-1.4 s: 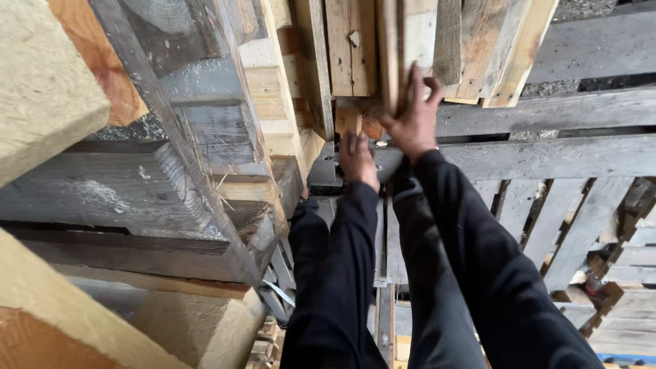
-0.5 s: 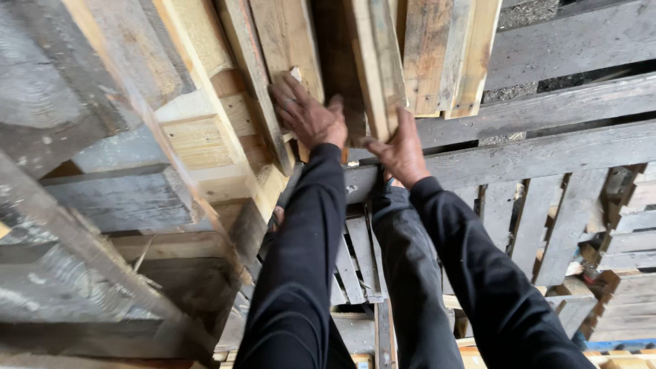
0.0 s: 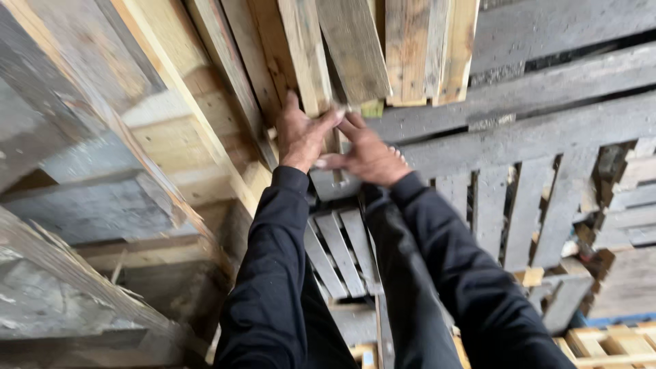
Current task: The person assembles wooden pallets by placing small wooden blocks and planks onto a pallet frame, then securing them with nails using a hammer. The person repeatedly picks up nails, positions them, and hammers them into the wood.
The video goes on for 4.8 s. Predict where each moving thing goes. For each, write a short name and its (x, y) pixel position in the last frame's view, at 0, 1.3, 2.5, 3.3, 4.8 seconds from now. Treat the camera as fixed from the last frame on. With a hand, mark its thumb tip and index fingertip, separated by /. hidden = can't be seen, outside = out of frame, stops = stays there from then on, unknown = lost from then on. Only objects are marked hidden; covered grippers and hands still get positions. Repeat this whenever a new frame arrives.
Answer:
bundle of wooden planks: (310, 67) (332, 93) hidden hidden hidden
left hand: (347, 102)/(298, 80) (363, 79)/(368, 64) outside/(408, 351) unknown
right hand: (307, 154)/(319, 94) (385, 146)/(364, 118) outside/(440, 317) unknown

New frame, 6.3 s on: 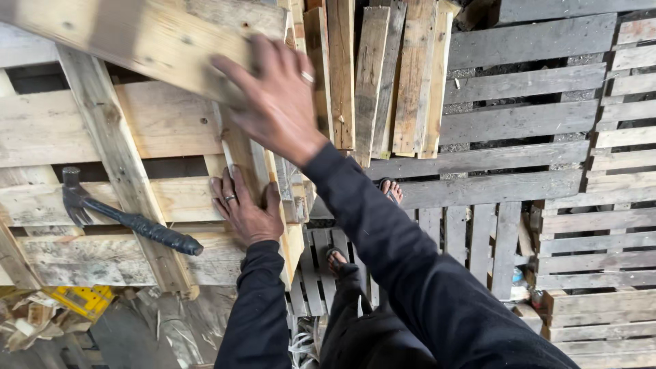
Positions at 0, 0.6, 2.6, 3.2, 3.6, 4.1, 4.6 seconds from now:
pale plank with brown bands: (118, 33) (417, 153) (389, 99) stops
dark weathered plank: (370, 84) (370, 84) (368, 123) (386, 110) (400, 61) outside outside
left hand: (274, 183)/(234, 166) (266, 189)/(222, 171) (312, 232)/(300, 217) (342, 193)/(335, 177) (252, 112)/(218, 96) (255, 105)/(221, 89) (275, 105)/(187, 57)
right hand: (239, 109)/(222, 59) (414, 235)/(414, 219) (357, 152)/(361, 154) (406, 160)/(393, 164) (416, 190)/(416, 167) outside (365, 189)/(364, 183)

